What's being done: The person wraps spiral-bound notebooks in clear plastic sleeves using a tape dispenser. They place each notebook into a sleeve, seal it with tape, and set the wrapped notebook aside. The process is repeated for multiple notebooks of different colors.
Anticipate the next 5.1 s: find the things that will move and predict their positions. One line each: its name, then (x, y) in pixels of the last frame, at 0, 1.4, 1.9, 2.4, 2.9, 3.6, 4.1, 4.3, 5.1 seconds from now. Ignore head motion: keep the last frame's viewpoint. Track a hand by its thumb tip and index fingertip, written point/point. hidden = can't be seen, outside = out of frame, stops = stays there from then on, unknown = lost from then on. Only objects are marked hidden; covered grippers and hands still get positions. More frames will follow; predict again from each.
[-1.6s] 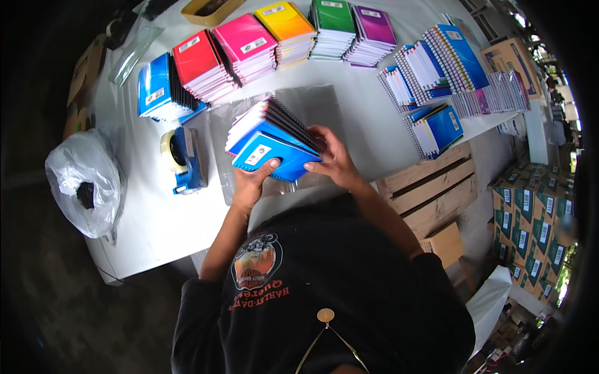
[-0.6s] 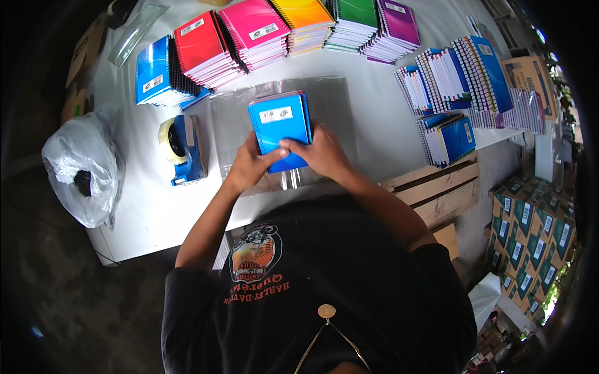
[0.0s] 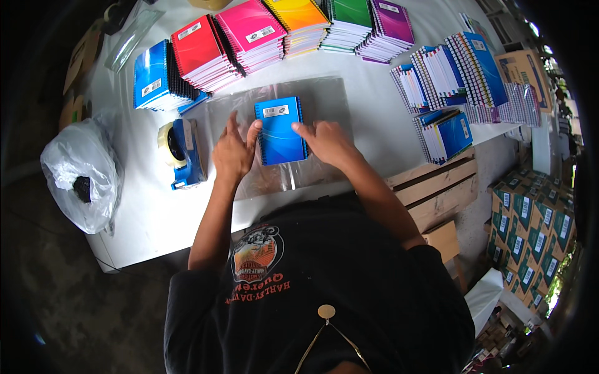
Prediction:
clear plastic wrapping sheet: (281, 134) (285, 135) (282, 138) (283, 138) (285, 137) (283, 139) (283, 129) (279, 118) (277, 120)
left hand: (262, 127)/(235, 117) (277, 144)/(271, 148) (279, 146)/(266, 112) (303, 200)/(303, 179) (179, 170)/(188, 169) (281, 130)/(259, 141) (267, 131)/(250, 109) (275, 130)/(245, 107) (272, 121)/(225, 93)
right hand: (294, 122)/(314, 125) (296, 136)/(300, 140) (276, 148)/(280, 142) (280, 152)/(287, 153) (293, 155)/(285, 157) (285, 157)/(269, 110) (288, 128)/(298, 93) (281, 128)/(290, 91) (283, 144)/(275, 123)

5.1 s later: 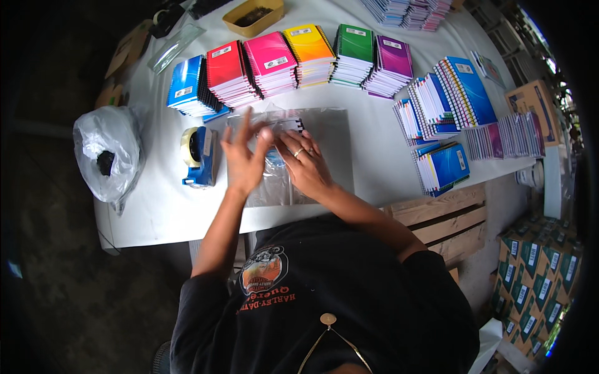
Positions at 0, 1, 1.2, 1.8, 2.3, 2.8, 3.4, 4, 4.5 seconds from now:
stack of spiral notebooks with blue cover: (280, 138) (282, 142) (283, 140) (283, 140) (281, 143) (267, 145) (271, 145) (272, 139) (267, 141)
clear plastic wrapping sheet: (280, 136) (282, 141) (285, 140) (284, 140) (282, 143) (265, 145) (271, 144) (272, 135) (269, 137)
left hand: (272, 133)/(241, 107) (182, 165)/(180, 167) (192, 169)/(194, 171) (189, 160)/(205, 163) (277, 159)/(279, 176) (267, 160)/(255, 135) (203, 126)/(189, 104) (277, 160)/(273, 143) (243, 126)/(221, 101)
right hand: (284, 159)/(278, 139) (295, 151)/(288, 148) (297, 149)/(290, 146) (296, 151)/(290, 149) (294, 156)/(280, 143) (297, 152)/(292, 112) (303, 162)/(315, 99) (278, 132)/(295, 107) (267, 163)/(264, 140)

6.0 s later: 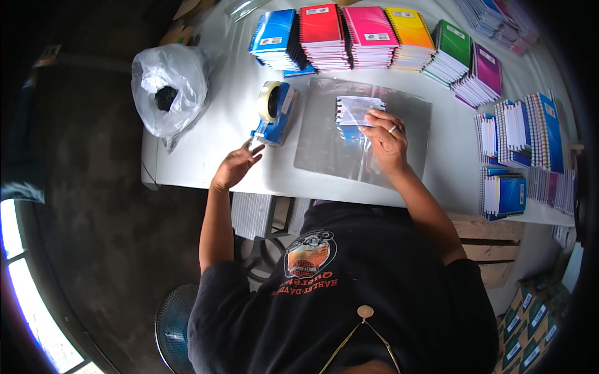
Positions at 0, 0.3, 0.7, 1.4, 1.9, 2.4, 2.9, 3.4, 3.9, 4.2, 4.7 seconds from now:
stack of spiral notebooks with blue cover: (358, 116) (358, 115) (371, 102) (351, 108) (346, 111) (439, 175) (565, 201) (555, 179) (556, 185) stops
stack of spiral notebooks with blue cover: (505, 194) (505, 194) (505, 194) (505, 194) (505, 194) (505, 194) (505, 194) (505, 194) (501, 188) (503, 200) (360, 155)
clear plastic wrapping sheet: (358, 116) (359, 115) (372, 102) (351, 108) (346, 111) (445, 180) (566, 202) (556, 180) (560, 186) stops
left hand: (252, 149)/(258, 152) (271, 116)/(287, 126) (375, 171)/(367, 186) (347, 116)/(343, 135) (340, 124)/(328, 127) (406, 151)/(411, 131) (444, 140)/(443, 118) (391, 143)/(386, 130) (489, 181)/(474, 162) (480, 195)/(477, 172) (354, 175)/(350, 142)
right hand: (367, 128)/(365, 130) (368, 129)/(366, 131) (379, 104)/(376, 93) (355, 127)/(358, 110) (349, 124)/(353, 104) (424, 208)/(455, 193) (562, 215)/(558, 206) (555, 193)/(544, 202) (510, 190)/(504, 189) (510, 204)/(519, 195) (354, 183)/(374, 136)

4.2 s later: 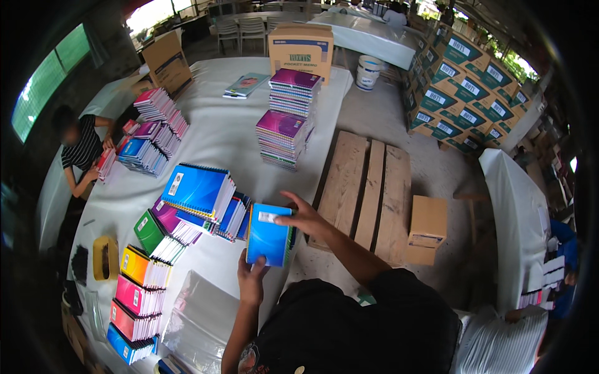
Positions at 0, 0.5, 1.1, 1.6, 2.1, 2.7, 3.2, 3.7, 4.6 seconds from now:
stack of spiral notebooks with blue cover: (269, 236) (212, 350) (230, 341) (208, 335) (201, 333) (201, 333) (205, 330) stops
left hand: (262, 260)/(251, 249) (233, 352)/(210, 343) (247, 347)/(226, 338) (219, 342)/(225, 338) (212, 340)/(219, 337) (189, 337)/(180, 336) (200, 339)/(185, 337) (203, 351)/(190, 353) (200, 349)/(199, 353)
right hand: (276, 223)/(282, 196) (228, 363)/(199, 338) (238, 346)/(215, 325) (214, 341)/(233, 326) (207, 341)/(226, 330) (198, 321)/(201, 301) (211, 318)/(203, 306) (230, 297)/(219, 289) (209, 314)/(215, 311)

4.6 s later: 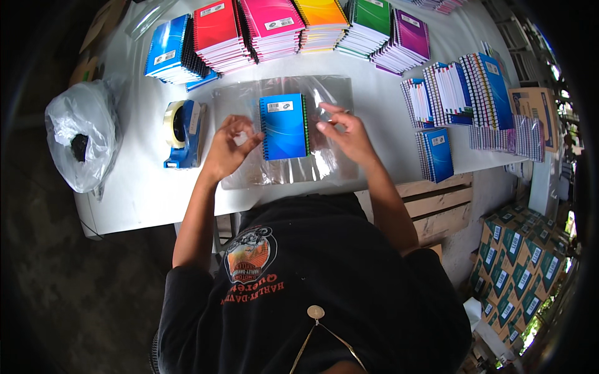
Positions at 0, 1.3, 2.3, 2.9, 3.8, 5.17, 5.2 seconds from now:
stack of spiral notebooks with blue cover: (285, 126) (287, 126) (289, 124) (288, 125) (287, 124) (279, 109) (280, 108)
clear plastic wrapping sheet: (285, 131) (286, 130) (288, 130) (286, 131) (287, 130) (284, 107) (285, 106)
left hand: (261, 139)/(251, 140) (267, 105)/(263, 85) (195, 162)/(165, 154) (184, 168)/(189, 171) (276, 122)/(256, 102) (274, 71)/(269, 64) (279, 83)/(274, 75)
right hand: (320, 125)/(326, 129) (282, 127)/(292, 129) (294, 141)/(294, 136) (294, 141)/(276, 100) (294, 121)/(309, 93) (291, 123)/(280, 109) (291, 123)/(279, 109)

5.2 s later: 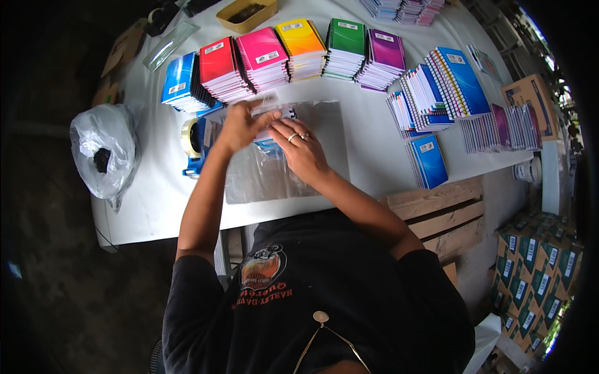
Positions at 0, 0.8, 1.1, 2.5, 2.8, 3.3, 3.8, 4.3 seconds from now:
stack of spiral notebooks with blue cover: (273, 130) (273, 129) (275, 129) (264, 134) (283, 136) (285, 124) (273, 127) (270, 125)
clear plastic wrapping sheet: (273, 126) (273, 129) (275, 129) (259, 134) (280, 132) (283, 124) (272, 126) (269, 124)
left hand: (269, 107)/(266, 101) (188, 154)/(183, 147) (187, 170)/(196, 172) (255, 152)/(250, 134) (261, 139)/(259, 125) (285, 153)/(267, 116) (234, 114)/(231, 98) (232, 128)/(203, 101)
right hand: (283, 143)/(272, 130) (284, 136)/(281, 135) (286, 135)/(284, 135) (288, 148)/(287, 95) (293, 126)/(288, 107) (292, 148)/(291, 110) (282, 151)/(291, 104) (279, 146)/(279, 94)

